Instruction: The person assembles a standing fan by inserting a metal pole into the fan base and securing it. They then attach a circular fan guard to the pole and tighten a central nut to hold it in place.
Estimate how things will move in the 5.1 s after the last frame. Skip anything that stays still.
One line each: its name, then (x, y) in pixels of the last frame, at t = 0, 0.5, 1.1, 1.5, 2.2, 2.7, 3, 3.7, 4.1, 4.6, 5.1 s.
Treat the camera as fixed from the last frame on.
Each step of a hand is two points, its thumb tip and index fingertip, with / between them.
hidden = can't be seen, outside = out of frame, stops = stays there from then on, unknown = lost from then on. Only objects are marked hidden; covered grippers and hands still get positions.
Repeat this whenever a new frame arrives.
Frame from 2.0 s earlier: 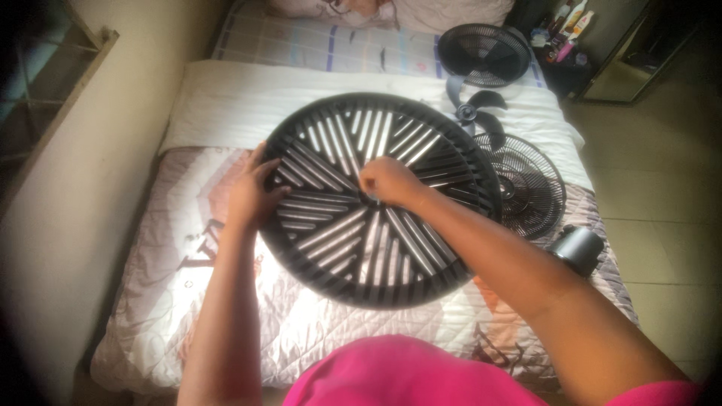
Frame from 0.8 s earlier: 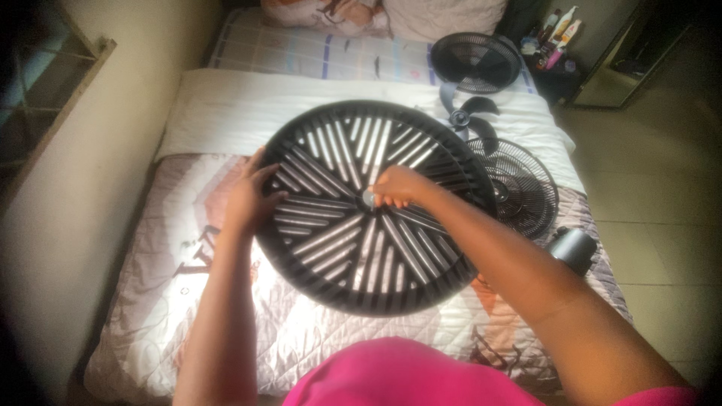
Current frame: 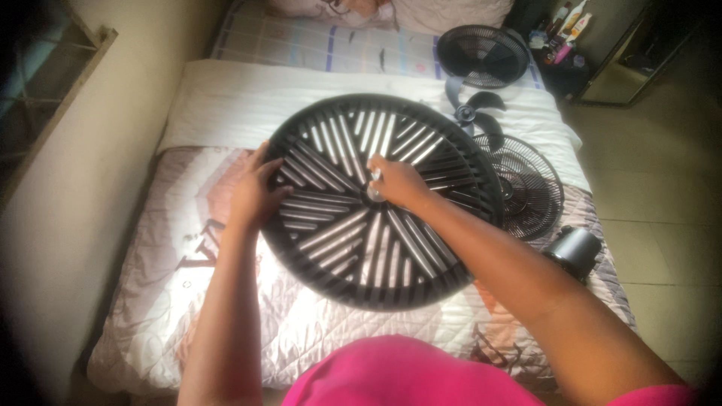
silver fastening bolt with washer: (376, 191) (375, 189) (377, 191) (374, 191) (376, 191) (376, 190) (377, 192) (384, 187) (383, 190) (381, 201) (376, 206)
left hand: (288, 192)/(280, 161) (282, 187)/(291, 177) (282, 189)/(294, 182) (281, 188)/(294, 183) (281, 186)/(295, 184) (281, 193)/(296, 186) (281, 190)/(295, 187) (300, 178)/(307, 180) (285, 182)/(299, 185) (284, 189)/(297, 186) (289, 185)/(300, 181)
right hand: (371, 182)/(372, 167) (377, 177)/(393, 184) (382, 192)/(370, 186) (370, 187)/(377, 198) (380, 191)/(372, 190) (379, 179)/(368, 177) (382, 194)/(376, 182) (387, 188)/(400, 192) (391, 205)/(378, 181) (388, 216)/(377, 197) (380, 228)/(386, 210)

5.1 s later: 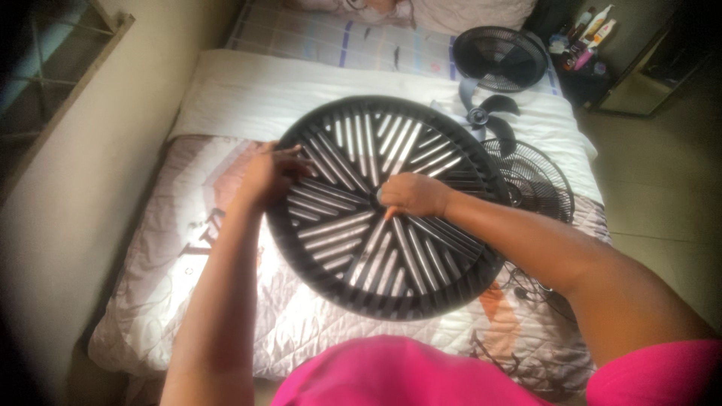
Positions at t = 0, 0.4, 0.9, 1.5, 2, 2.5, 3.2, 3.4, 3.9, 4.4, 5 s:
round black fan base with pole: (387, 209) (387, 208) (389, 204) (391, 195) (383, 179) (358, 163) (301, 175) (288, 174) (275, 161) (295, 225) (296, 234)
silver fastening bolt with washer: (384, 196) (384, 195) (385, 194) (386, 176) (386, 161) (386, 161) (386, 161) (386, 161) hidden hidden hidden
left hand: (297, 175)/(308, 171) (298, 177)/(307, 174) (301, 175)/(307, 172) (301, 170)/(308, 168) (292, 154)/(285, 129) (359, 237)/(346, 216) (352, 206)/(337, 195) (340, 208)/(334, 208) (349, 205)/(328, 193) (346, 237)/(350, 241) (408, 229)/(397, 210)
right hand: (386, 221)/(392, 203) (378, 218)/(389, 204) (378, 211)/(390, 197) (376, 204)/(395, 191) (467, 171)/(494, 148) (446, 183)/(452, 164) (452, 189)/(442, 189) (459, 233)/(452, 233) (466, 266)/(461, 270) (549, 223)/(521, 244) (433, 167)/(428, 204)

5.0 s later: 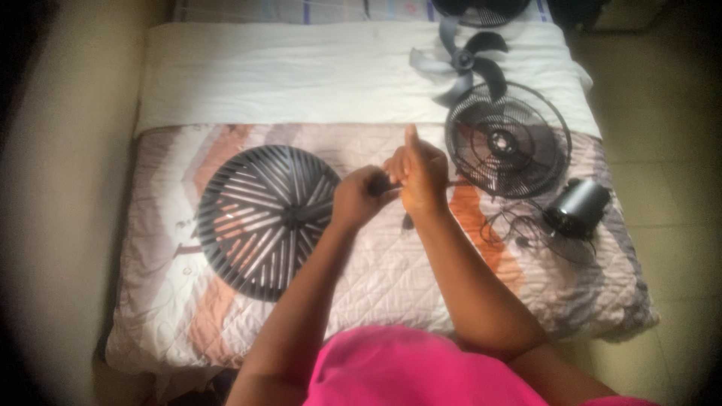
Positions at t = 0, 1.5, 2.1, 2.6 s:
round black fan base with pole: (276, 221) (337, 238) (332, 227) (336, 209)
left hand: (395, 196)/(382, 176) (364, 195)/(354, 196) (330, 231)/(319, 231) (324, 216)/(349, 214)
right hand: (412, 132)/(411, 173) (435, 166)/(430, 164) (412, 235)/(408, 226) (388, 243)/(388, 226)

